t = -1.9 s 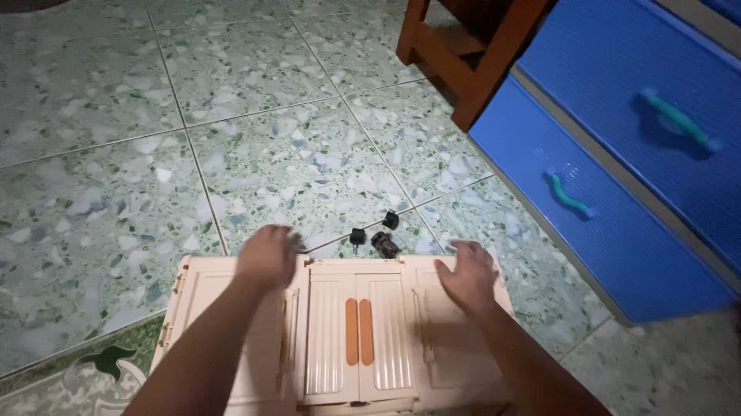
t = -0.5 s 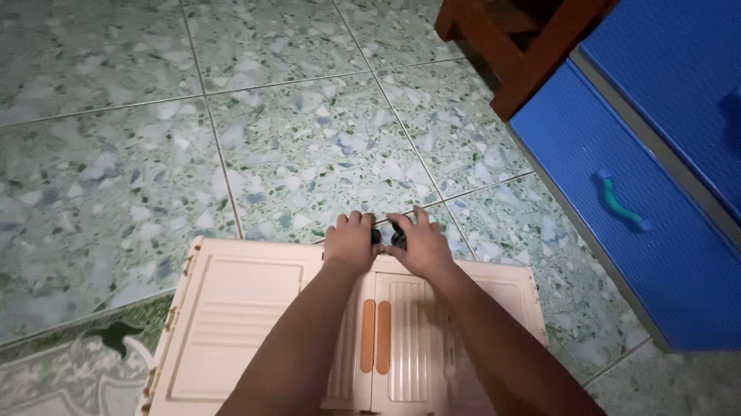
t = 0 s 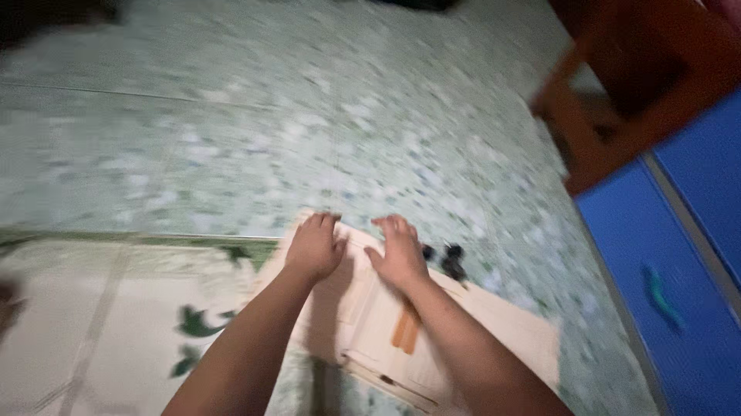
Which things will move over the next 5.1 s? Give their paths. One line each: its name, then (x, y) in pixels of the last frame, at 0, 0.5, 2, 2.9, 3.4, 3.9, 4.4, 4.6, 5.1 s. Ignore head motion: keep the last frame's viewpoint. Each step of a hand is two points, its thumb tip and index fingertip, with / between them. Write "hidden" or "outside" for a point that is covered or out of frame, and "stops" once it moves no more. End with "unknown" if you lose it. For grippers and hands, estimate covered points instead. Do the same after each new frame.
left hand: (345, 240)/(338, 217) outside outside outside outside outside outside outside (321, 254)/(280, 240)
right hand: (370, 252)/(377, 222) (72, 338)/(65, 289) (1, 405)/outside (42, 409)/outside (114, 408)/(76, 414) (146, 386)/(123, 390) (168, 379)/(162, 399) (242, 406)/(255, 415) (532, 318)/(575, 315)

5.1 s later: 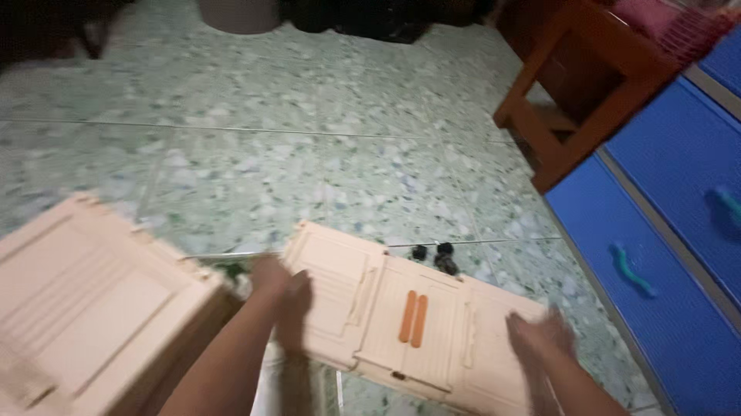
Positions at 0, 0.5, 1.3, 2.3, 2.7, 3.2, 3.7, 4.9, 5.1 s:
folded cream storage box with orange handles: (413, 319) (417, 314) (126, 270) outside outside outside outside (334, 261) (409, 313)
cream plastic side panel: (328, 289) (326, 285) outside outside outside outside outside (168, 273) (281, 297)
cream plastic side panel: (509, 352) (511, 346) (292, 198) (11, 332) (24, 331) (24, 331) (24, 331) (461, 255) (529, 328)
left hand: (310, 269)/(269, 260) (306, 275)/(279, 292) outside outside unknown
right hand: (513, 316)/(551, 310) (524, 341)/(538, 353) (333, 173)/(360, 168) (93, 264)/(145, 223) outside/(26, 267) outside/(51, 378) (113, 269)/(173, 225) (493, 264)/(514, 272) (556, 343)/(574, 351)

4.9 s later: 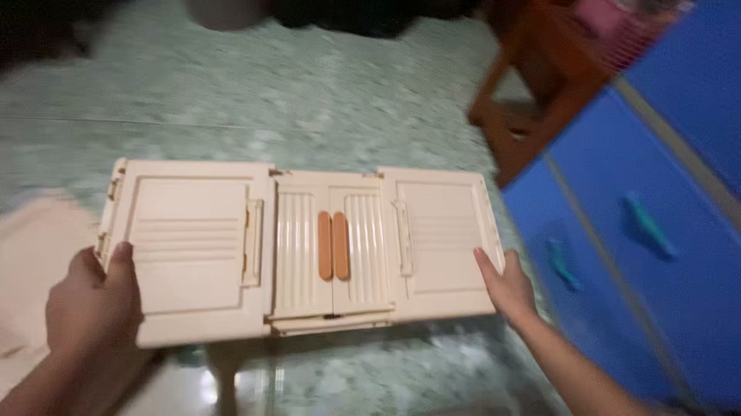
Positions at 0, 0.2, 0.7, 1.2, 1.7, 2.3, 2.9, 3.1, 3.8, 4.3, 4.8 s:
folded cream storage box with orange handles: (333, 245) (399, 295) (408, 342) (411, 337) (409, 324) (409, 324) (409, 324) (409, 324) (409, 324) (416, 344) (410, 338)
cream plastic side panel: (191, 248) (285, 276) (315, 318) (317, 316) (320, 312) (319, 308) (327, 321) (325, 332) (340, 332) (321, 328) (322, 331)
cream plastic side panel: (446, 243) (504, 310) (502, 364) (501, 358) (485, 311) stops
left hand: (125, 251)/(104, 270) (236, 270)/(213, 285) (273, 310)/(246, 318) (278, 305)/(260, 313) (382, 352)/(355, 288) (375, 337)/(347, 294) (317, 298)/(304, 292) (284, 282)/(282, 287) (289, 293)/(293, 293) (294, 308)/(297, 299) (292, 338)/(292, 297)
right hand: (477, 255)/(497, 263) (532, 329)/(550, 337) (529, 392)/(541, 415) (528, 378)/(547, 405) (431, 381)/(434, 342) (406, 311)/(409, 285) (301, 276)/(322, 246) (297, 293)/(316, 262) (292, 288)/(317, 264) (291, 280)/(307, 267) (282, 280)/(304, 274)

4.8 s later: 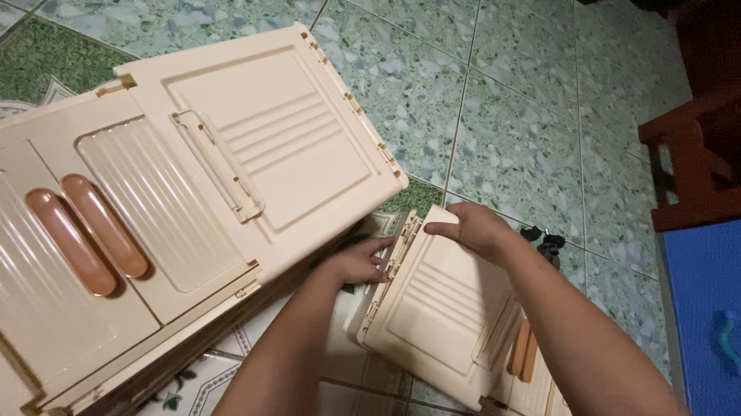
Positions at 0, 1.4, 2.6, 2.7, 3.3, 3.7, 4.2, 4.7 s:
folded cream storage box with orange handles: (523, 350) (538, 341) stops
cream plastic side panel: (446, 303) (552, 312) outside outside outside outside stops
cream plastic side panel: (617, 365) (617, 365) (617, 365) (617, 365) (617, 365) (617, 365) outside outside
left hand: (388, 282)/(394, 240) (498, 292)/(493, 274) (426, 332)/(461, 312) (422, 330)/(455, 307) (411, 326)/(438, 297) (527, 383)/(520, 352) (576, 389)/(531, 336) (588, 383)/(549, 337)
right hand: (424, 232)/(439, 232) (569, 223)/(597, 204) outside outside outside outside outside/(612, 394) outside/(612, 408)

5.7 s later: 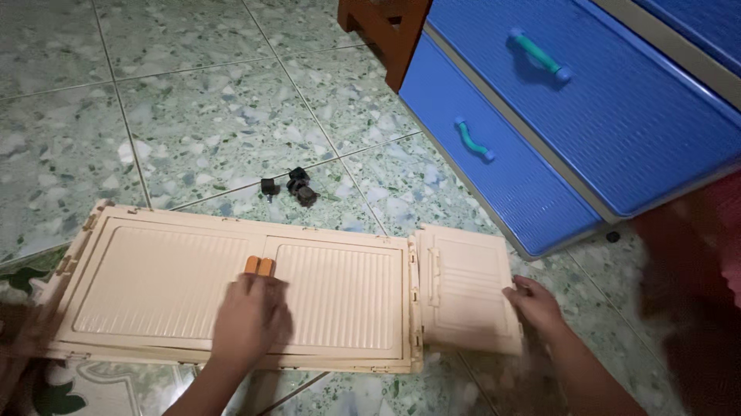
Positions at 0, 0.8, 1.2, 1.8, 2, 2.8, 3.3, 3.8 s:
folded cream storage box with orange handles: (257, 284) (256, 283) (256, 287) (257, 285) (258, 287) (259, 283) (272, 273) (280, 266)
left hand: (282, 307)/(276, 279) (275, 311)/(244, 268) (269, 308)/(243, 267) (340, 406)/(356, 375) (341, 408)/(356, 375) (258, 369)/(261, 354) (252, 344)/(246, 352) (276, 335)/(267, 350)
right hand: (508, 290)/(517, 280) (426, 283)/(434, 257) (407, 302)/(405, 290) (405, 312)/(415, 307) (404, 314)/(417, 310) (415, 298)/(421, 300) (418, 275)/(417, 290) (428, 268)/(425, 274)

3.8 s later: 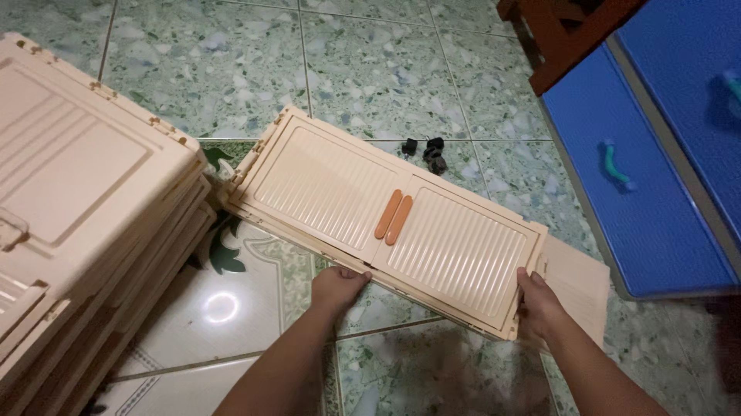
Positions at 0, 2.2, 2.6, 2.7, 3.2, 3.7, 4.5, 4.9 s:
folded cream storage box with orange handles: (394, 217) (397, 225) (426, 229) (427, 228) (418, 235) (415, 235) (403, 231) (417, 241)
left hand: (369, 276)/(356, 286) (243, 224)/(234, 193) (255, 218)/(262, 182) (262, 216)/(268, 189) (275, 226)/(274, 196) (266, 232)/(275, 192) (264, 240)/(270, 207) (270, 236)/(275, 212)

